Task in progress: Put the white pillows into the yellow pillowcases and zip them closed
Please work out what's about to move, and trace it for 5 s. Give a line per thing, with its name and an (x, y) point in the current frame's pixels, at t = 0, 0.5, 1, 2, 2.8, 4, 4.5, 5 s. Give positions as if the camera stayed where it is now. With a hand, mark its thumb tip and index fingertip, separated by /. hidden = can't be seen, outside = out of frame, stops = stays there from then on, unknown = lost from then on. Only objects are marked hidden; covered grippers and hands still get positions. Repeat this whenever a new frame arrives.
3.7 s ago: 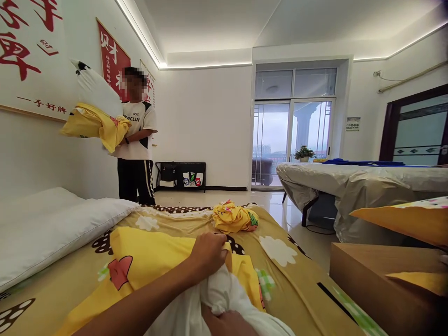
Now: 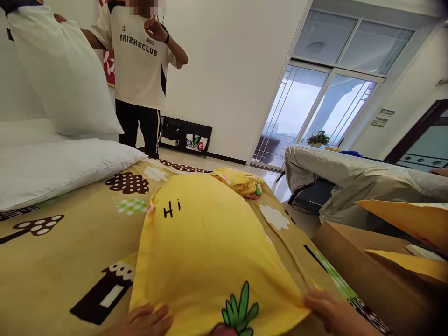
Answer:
white pillow: hidden hidden (221, 291) (217, 287) (238, 242) hidden hidden (214, 213)
yellow rabbit-print pillowcase: (206, 257) (212, 236) (218, 216) (209, 214) (209, 214) (209, 214) (208, 206) (207, 187)

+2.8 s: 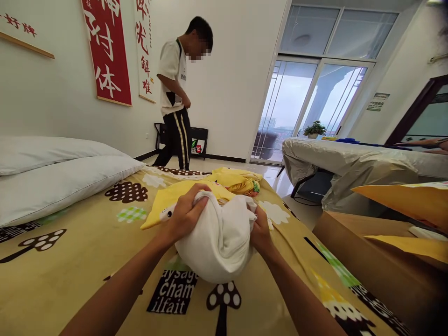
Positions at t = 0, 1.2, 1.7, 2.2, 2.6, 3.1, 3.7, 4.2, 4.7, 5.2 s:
white pillow: (217, 238) hidden hidden (203, 213) (208, 227) (232, 222) (203, 202) (224, 217) (205, 218) (194, 229)
yellow rabbit-print pillowcase: (182, 198) (182, 198) (200, 201) (195, 181) (196, 185) (215, 187) (202, 180) (199, 188) (187, 195) (188, 193)
left hand: (204, 196)/(208, 194) (189, 199)/(191, 202) (193, 236)/(195, 228) (175, 195)/(178, 197) (200, 210)/(200, 221) (197, 210)/(200, 217) (191, 199)/(194, 197) (201, 221)/(204, 225) (213, 216)/(215, 203) (182, 187)/(179, 198)

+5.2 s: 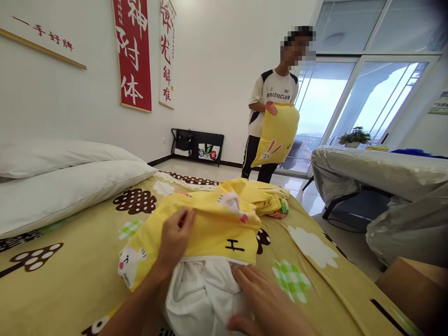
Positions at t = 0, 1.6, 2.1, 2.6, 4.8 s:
white pillow: (206, 297) (215, 264) (213, 283) outside (221, 276)
yellow rabbit-print pillowcase: (199, 229) (177, 223) (146, 206) outside outside
left hand: (193, 211)/(188, 226) (201, 231)/(204, 240) (276, 173)/(268, 192) (160, 143)/(164, 157) (148, 254)/(142, 248)
right hand: (236, 320)/(230, 279) (192, 298)/(186, 265) unknown

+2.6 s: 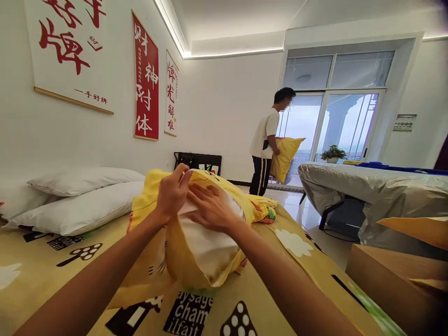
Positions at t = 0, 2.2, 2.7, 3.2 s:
white pillow: (209, 243) (219, 250) (223, 242) (222, 246)
yellow rabbit-print pillowcase: (182, 229) (220, 311) (224, 298) (221, 305)
left hand: (191, 169)/(191, 174) (172, 236)/(168, 234) (179, 240)/(176, 242) (169, 237)/(169, 236)

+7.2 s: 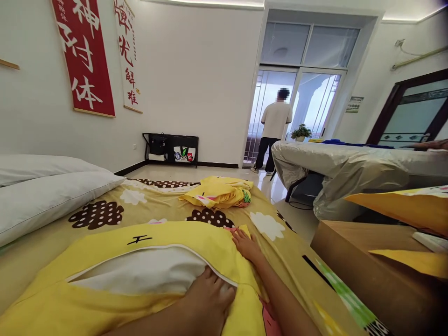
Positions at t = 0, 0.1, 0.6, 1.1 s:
yellow rabbit-print pillowcase: (150, 280) (150, 280) (149, 292) (143, 302)
right hand: (234, 239)/(232, 232) (238, 238)/(236, 229) (214, 267)/(214, 253) (218, 268)/(211, 258)

